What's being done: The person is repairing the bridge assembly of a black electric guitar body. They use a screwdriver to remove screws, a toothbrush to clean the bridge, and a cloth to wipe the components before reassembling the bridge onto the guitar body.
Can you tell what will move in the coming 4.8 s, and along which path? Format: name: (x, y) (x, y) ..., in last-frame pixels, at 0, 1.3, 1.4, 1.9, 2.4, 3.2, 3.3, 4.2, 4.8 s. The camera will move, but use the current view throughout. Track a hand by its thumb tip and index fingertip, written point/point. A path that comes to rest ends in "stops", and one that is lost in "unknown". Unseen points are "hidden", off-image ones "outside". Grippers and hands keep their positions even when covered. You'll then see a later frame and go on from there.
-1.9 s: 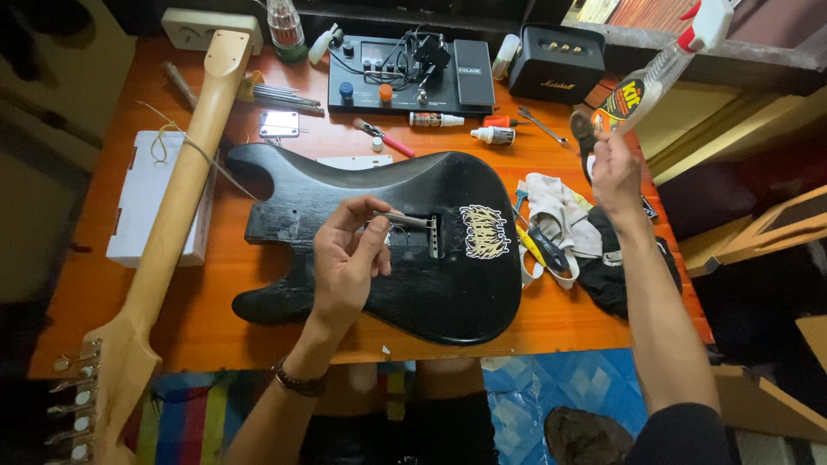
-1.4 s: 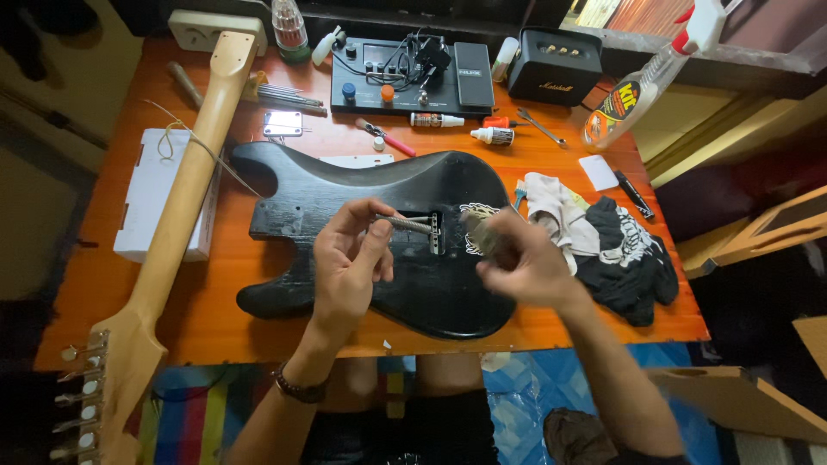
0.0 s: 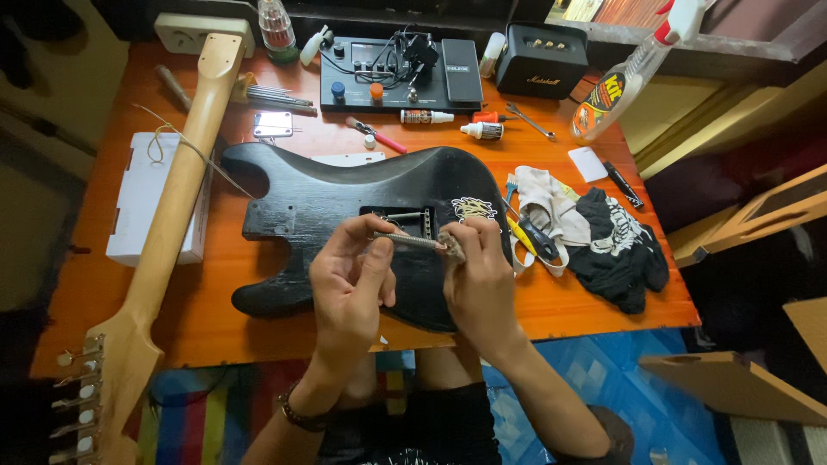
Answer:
metal tremolo spring: (408, 240) (416, 247) (417, 249) (419, 255) (413, 255) (403, 259) (406, 259) hidden hidden
metal combination pliers: (454, 249) (455, 250) (458, 252) (459, 259) (454, 259) (449, 263) (444, 265) (445, 272) (446, 277)
left hand: (382, 244)/(392, 230) (392, 252)/(400, 235) (394, 253)/(402, 238) (397, 256)/(409, 243) (393, 256)/(403, 246) (405, 264)/(419, 258) (415, 261)/(432, 266) (422, 261)/(436, 292) (417, 272)/(432, 303)
right hand: (445, 241)/(445, 229) (440, 233)/(443, 223) (440, 235)/(444, 225) (438, 240)/(451, 233) (438, 241)/(448, 239) (434, 247)/(442, 248) (435, 252)/(441, 249) (442, 259)/(435, 256) (444, 262)/(437, 261)

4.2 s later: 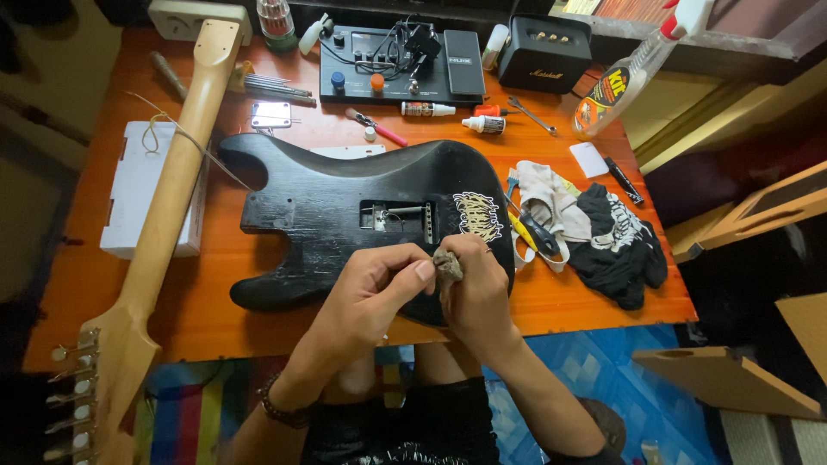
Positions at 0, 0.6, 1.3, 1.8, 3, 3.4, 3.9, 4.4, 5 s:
metal combination pliers: (448, 269) (450, 275) (447, 278) (449, 272) (442, 284) (448, 290) (436, 284) (424, 266) (416, 238)
left hand: (427, 258)/(441, 289) (422, 270)/(437, 301) (424, 262)/(424, 308) (432, 270)/(436, 303) (412, 250)/(411, 318) (426, 300)/(415, 333) (417, 305)/(405, 317) (399, 270)/(393, 282) (390, 231)/(387, 228)
right hand: (446, 256)/(438, 252) (448, 259)/(441, 258) (440, 267)/(443, 267) (439, 264)/(438, 264) (430, 266)/(441, 266) (433, 248)/(470, 272) (428, 242)/(451, 271) (418, 249)/(437, 271) (416, 237)/(423, 261)

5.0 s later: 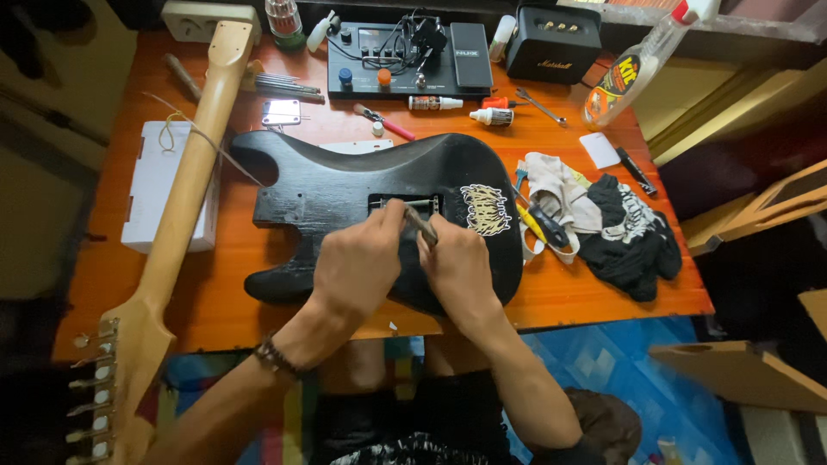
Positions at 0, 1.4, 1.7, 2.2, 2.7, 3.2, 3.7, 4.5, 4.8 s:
metal tremolo spring: hidden hidden hidden hidden (411, 206) (413, 228) (413, 237) (420, 254) (436, 265)
metal combination pliers: (424, 229) (446, 239) (440, 229) (438, 221) (436, 225) (461, 250) (475, 262) (452, 259) (447, 259)
left hand: (398, 221)/(395, 219) (422, 237)/(422, 268) (428, 229)/(436, 247) (417, 210)/(411, 213) (399, 208)/(423, 222) (399, 228)/(428, 226) (416, 238)/(425, 232) (426, 253)/(425, 243) (438, 263)/(438, 253)
right hand: (424, 228)/(431, 251) (422, 222)/(441, 240) (421, 217)/(442, 238) (426, 221)/(439, 241) (419, 220)/(436, 235) (435, 248)/(436, 270) (451, 278)/(481, 307) (432, 273)/(462, 293) (432, 272)/(457, 294)

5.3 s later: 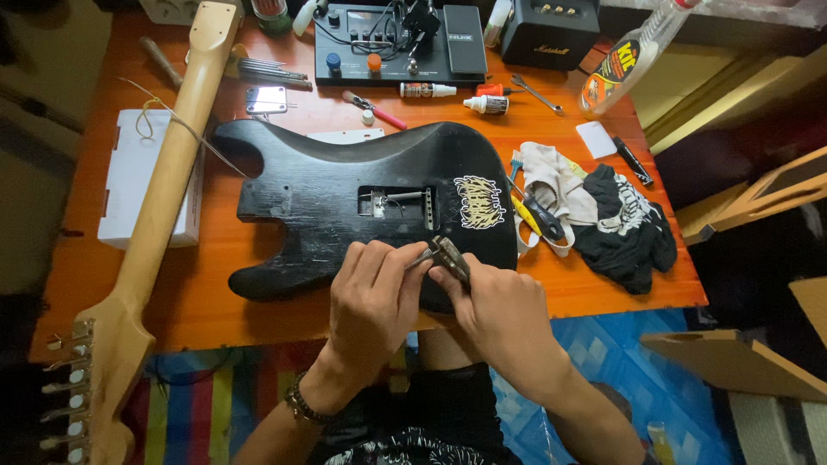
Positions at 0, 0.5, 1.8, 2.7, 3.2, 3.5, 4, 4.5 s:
metal combination pliers: (454, 260) (447, 259) (435, 248) (458, 260) (451, 276) (458, 281) (463, 286) (462, 287)
left hand: (427, 257)/(426, 247) (422, 255)/(425, 242) (418, 248)/(412, 266) (426, 276)/(403, 312) (423, 290)/(393, 321) (407, 312)/(405, 314) (424, 297)/(408, 305) (416, 298)/(403, 301)
right hand: (435, 274)/(467, 292) (434, 273)/(463, 295) (437, 247)/(446, 266) (476, 240)/(484, 240) (470, 255)/(487, 263) (479, 269)/(493, 274) (486, 285)/(494, 287) (483, 298)/(489, 296)

